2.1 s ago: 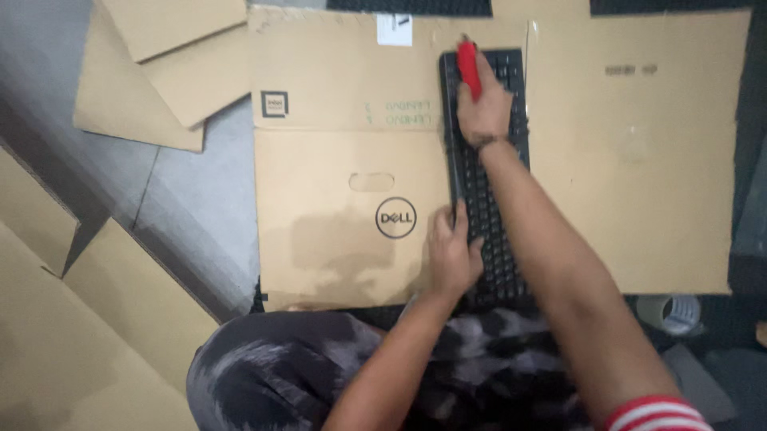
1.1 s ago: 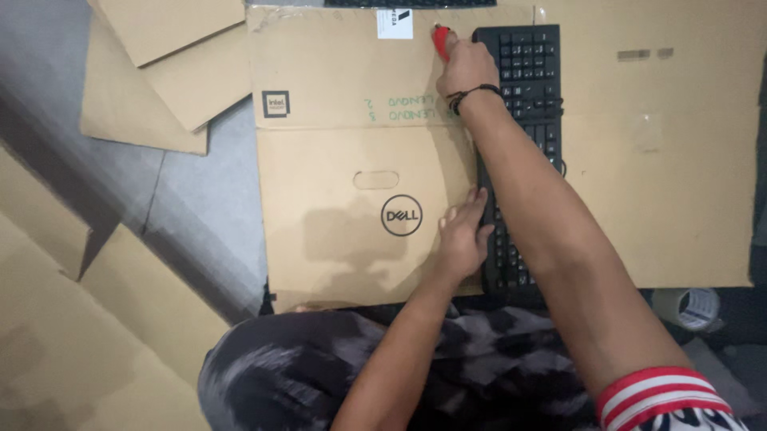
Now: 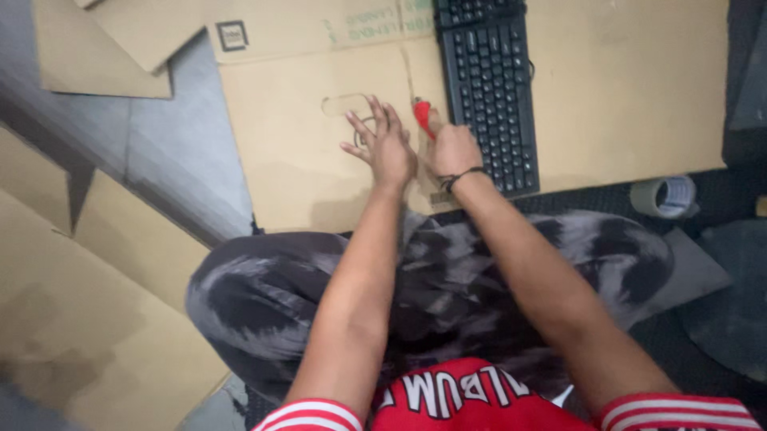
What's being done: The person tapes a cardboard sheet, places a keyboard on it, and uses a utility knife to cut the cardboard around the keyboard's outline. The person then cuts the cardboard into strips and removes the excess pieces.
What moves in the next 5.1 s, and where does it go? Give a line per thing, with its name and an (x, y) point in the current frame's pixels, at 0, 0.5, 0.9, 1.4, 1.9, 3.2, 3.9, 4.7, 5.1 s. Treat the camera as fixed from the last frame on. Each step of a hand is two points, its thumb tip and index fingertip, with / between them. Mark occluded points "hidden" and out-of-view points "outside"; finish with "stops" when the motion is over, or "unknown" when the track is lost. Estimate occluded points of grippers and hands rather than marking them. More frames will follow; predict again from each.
red utility knife: (425, 120) (434, 199) (460, 207) (498, 198) (506, 164) (518, 123) outside outside outside
left hand: (403, 134)/(386, 104) (402, 130)/(385, 99) (429, 136)/(428, 123) (485, 153)/(490, 151) (475, 145)/(471, 122) (493, 171)/(496, 158) (419, 173)/(394, 132) (417, 165)/(397, 132) (414, 169)/(395, 132)
right hand: (435, 144)/(430, 112) (445, 227)/(438, 200) (456, 223)/(463, 190) (516, 193)/(475, 186) (567, 172)/(522, 163) (507, 156)/(509, 151) outside outside outside/(410, 4)

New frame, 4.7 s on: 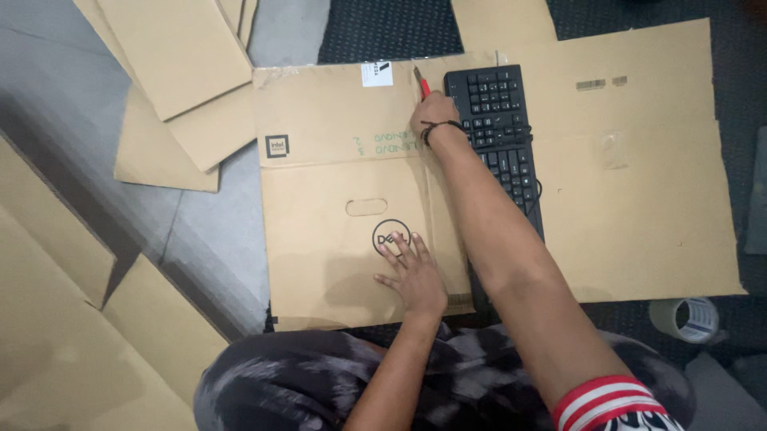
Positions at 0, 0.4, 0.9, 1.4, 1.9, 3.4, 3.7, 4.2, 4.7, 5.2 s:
red utility knife: (424, 87) (426, 113) (453, 178) (433, 136) (422, 68) (418, 197) (421, 182) (434, 179) (517, 184) (485, 182)
black keyboard: (496, 177) (496, 177) (496, 177) (496, 177) (496, 177) (496, 177) (496, 177) (496, 177) (498, 184) (502, 196)
large cardboard sheet with Dell logo: (491, 171) (491, 171) (491, 171) (491, 171) (491, 171) (484, 173) (490, 171) (513, 181) (519, 183) (513, 176)
left hand: (430, 266)/(412, 233) (427, 269)/(411, 233) (424, 260)/(410, 227) (434, 280)/(412, 229) (424, 262)/(413, 233) (313, 223)/(284, 231) (293, 203)/(267, 202) (420, 158)/(411, 143) (443, 160)/(428, 129) (444, 156)/(433, 127)
right hand: (419, 97)/(428, 102) (421, 123)/(432, 128) (460, 197)/(459, 168) (431, 125)/(425, 133) (418, 74)/(428, 69) (414, 205)/(422, 205) (412, 187)/(421, 189) (429, 184)/(428, 185) (482, 204)/(506, 187) (468, 197)/(500, 165)

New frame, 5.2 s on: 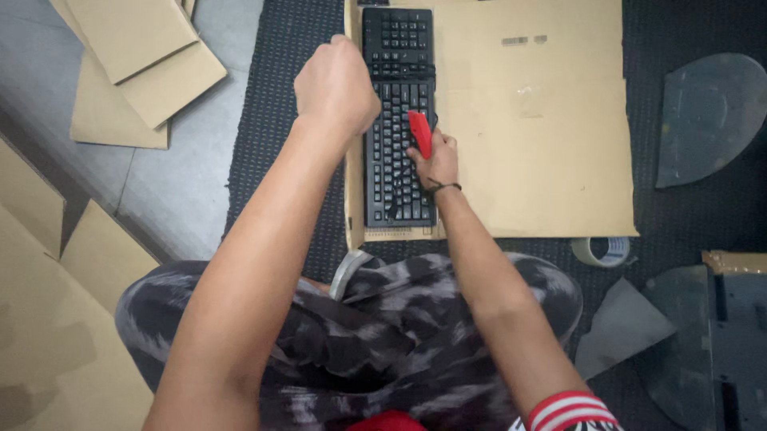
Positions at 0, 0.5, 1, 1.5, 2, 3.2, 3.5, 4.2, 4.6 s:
red utility knife: (421, 134) (629, 105) (632, 144) (632, 59) (506, 49) (643, 93) (596, 84) (453, 143) (410, 131)
black keyboard: (399, 115) (381, 127) (381, 127) (381, 127) (381, 127) (381, 127) (381, 127) (381, 127) (373, 106)
large cardboard sheet with Dell logo: (429, 114) (434, 118) (431, 116) (431, 114) (429, 109) (411, 108) stops
left hand: (354, 88)/(342, 61) (363, 83)/(350, 56) (359, 77)/(347, 58) (366, 83)/(352, 56) (353, 65)/(348, 46) (318, 58)/outside (328, 65)/outside stops
right hand: (406, 148)/(433, 117) (599, 117)/(618, 124) (592, 149)/(635, 160) (605, 108)/(617, 74) (502, 82)/(503, 50) (623, 103)/(643, 85) (580, 87)/(592, 81) (448, 116)/(451, 123) (376, 152)/(414, 129)

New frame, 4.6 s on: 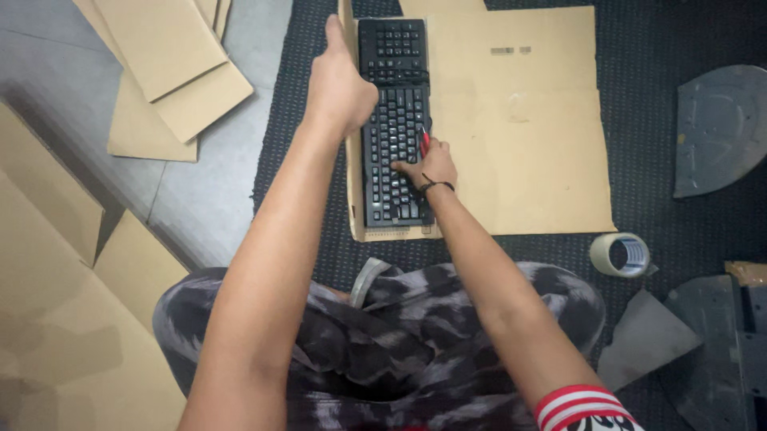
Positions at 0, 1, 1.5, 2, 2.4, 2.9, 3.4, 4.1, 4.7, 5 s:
red utility knife: (425, 144) (382, 173) (417, 161) (410, 192) (408, 189) (404, 186) (387, 172) (360, 188) (355, 188) (352, 185)
left hand: (355, 86)/(324, 16) (361, 87)/(329, 14) (353, 86)/(337, 36) (353, 81)/(352, 59) (352, 85)/(350, 61) (314, 86)/(297, 52) (218, 184)/(201, 170) (216, 189)/(198, 170) (214, 187)/(200, 171) (213, 182)/(202, 169)
right hand: (393, 164)/(429, 142) (374, 194)/(388, 184) (407, 171)/(405, 146) (412, 190)/(435, 195) (412, 189)/(437, 193) (408, 186)/(430, 187) (386, 172)/(389, 196) (358, 200)/(359, 184) (352, 201)/(356, 197) (349, 194)/(351, 191)

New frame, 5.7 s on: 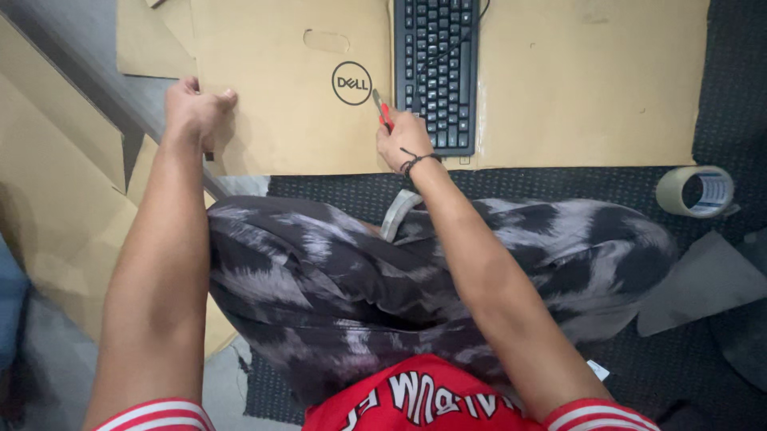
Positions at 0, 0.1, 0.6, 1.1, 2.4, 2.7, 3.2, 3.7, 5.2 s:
red utility knife: (385, 114) (385, 118) (385, 161) (393, 182) (382, 46) (383, 60) (385, 107) (407, 45) (384, 55)
large cardboard sheet with Dell logo: (459, 34) (459, 34) (458, 46) (460, 51) (463, 34) (461, 33) (460, 36) (459, 34) (462, 27)
right hand: (380, 125)/(385, 118) (383, 133)/(386, 123) (382, 177)/(383, 161) (387, 192)/(389, 178) (383, 60)/(381, 49) (384, 77)/(381, 62) (387, 124)/(384, 104) (401, 63)/(409, 40) (386, 71)/(383, 53)

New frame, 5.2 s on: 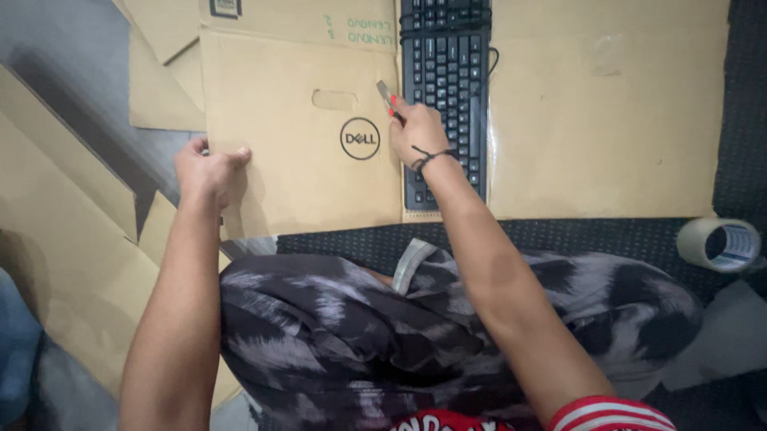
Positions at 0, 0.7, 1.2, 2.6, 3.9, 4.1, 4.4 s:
red utility knife: (393, 103) outside outside outside (392, 7) (393, 20) (396, 41)
left hand: (246, 151)/(226, 142) (253, 154)/(236, 146) (253, 155)/(237, 144) (254, 155)/(241, 148) (255, 148)/(244, 142) stops
right hand: (395, 119)/(392, 100) outside outside outside (388, 19)/(395, 15) (392, 31)/(392, 17) (396, 57)/(395, 40)

